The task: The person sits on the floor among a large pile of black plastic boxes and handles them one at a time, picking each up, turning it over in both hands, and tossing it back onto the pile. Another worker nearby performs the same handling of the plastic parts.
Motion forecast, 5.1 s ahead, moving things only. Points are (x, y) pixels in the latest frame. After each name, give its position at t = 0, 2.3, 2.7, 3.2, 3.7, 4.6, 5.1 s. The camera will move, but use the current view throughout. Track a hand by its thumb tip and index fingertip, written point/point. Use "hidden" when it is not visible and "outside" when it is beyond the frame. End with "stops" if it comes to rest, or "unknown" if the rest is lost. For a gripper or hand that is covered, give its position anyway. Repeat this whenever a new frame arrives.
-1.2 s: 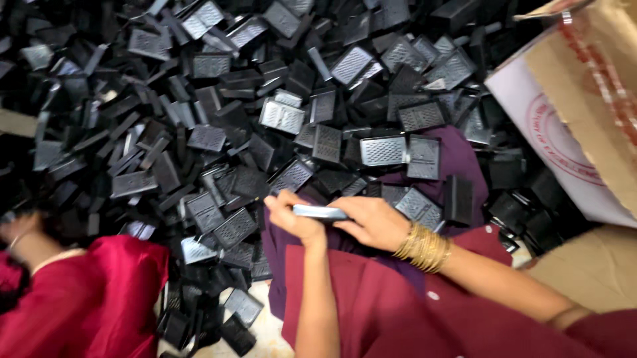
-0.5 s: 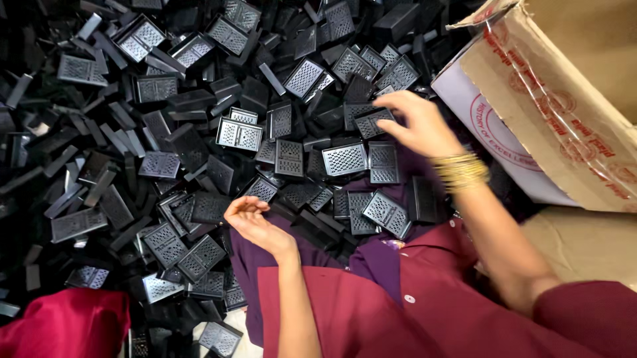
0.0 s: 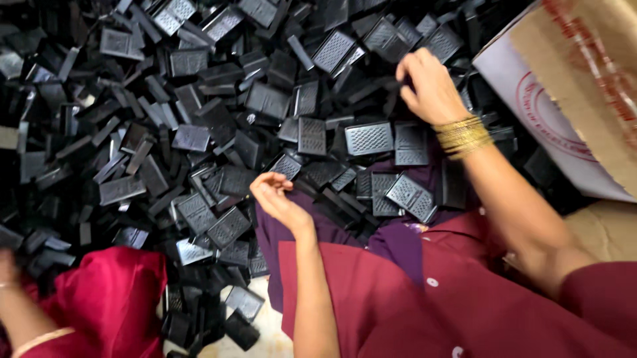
black plastic box: hidden (330, 172) (330, 172) (330, 174) (324, 170) (323, 185) outside
left hand: (262, 185)/(274, 177) (304, 167)/(307, 136) (310, 172)/(311, 142) (309, 171)/(310, 143) (289, 173)/(295, 153) (279, 184)/(300, 175) (270, 180)/(287, 161)
right hand: (402, 95)/(402, 81) (335, 200)/(326, 146) (332, 198)/(322, 148) (330, 199)/(320, 148) (341, 187)/(332, 149) (347, 191)/(344, 176) (371, 105)/(362, 90)

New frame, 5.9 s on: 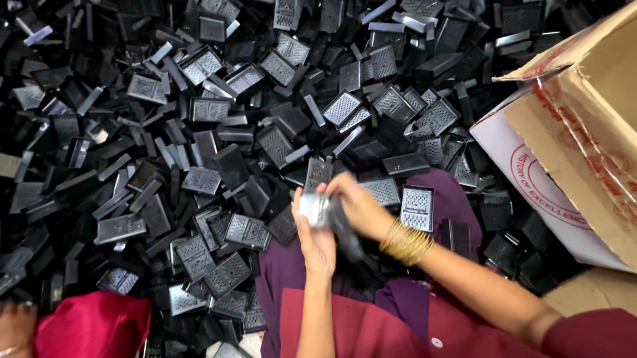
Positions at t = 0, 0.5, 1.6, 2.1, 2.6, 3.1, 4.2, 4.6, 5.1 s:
black plastic box: (318, 211) (301, 227) (299, 225) (298, 225) (298, 224) (298, 224) (307, 214) (331, 210) (328, 224)
black perforated plastic box half: hidden hidden hidden (307, 63) (394, 45) hidden hidden hidden hidden
left hand: (299, 216)/(296, 192) (267, 226)/(279, 204) (269, 223)/(284, 204) (268, 222)/(284, 203) (268, 221)/(285, 201) (267, 220)/(286, 201) (313, 217)/(311, 202) (319, 220)/(324, 194) (299, 220)/(308, 191)
right hand: (336, 200)/(331, 186) (316, 128)/(315, 120) (265, 103)/(259, 99) (310, 55)/(306, 29) (319, 28)/(321, 26) (309, 98)/(303, 75) (329, 249)/(327, 223) (335, 237)/(344, 215) (334, 250)/(328, 195)

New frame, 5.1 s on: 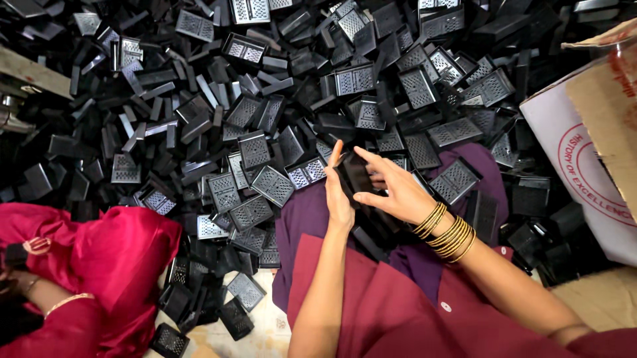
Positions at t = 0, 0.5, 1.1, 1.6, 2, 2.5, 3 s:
black plastic box: (353, 177) (352, 178) (351, 181) (340, 204) (336, 200) outside hidden
left hand: (326, 169)/(338, 144) (327, 166)/(334, 144) (326, 167)/(335, 146) (289, 185)/(319, 197) (292, 187)/(316, 199) (295, 175)/(313, 162) (326, 144)/(335, 145)
right hand: (356, 200)/(358, 147) (356, 200)/(353, 151) (352, 206)/(346, 158) (355, 218)/(348, 196) (356, 212)/(355, 196) (619, 136)/(579, 86) (406, 168)/(391, 152)

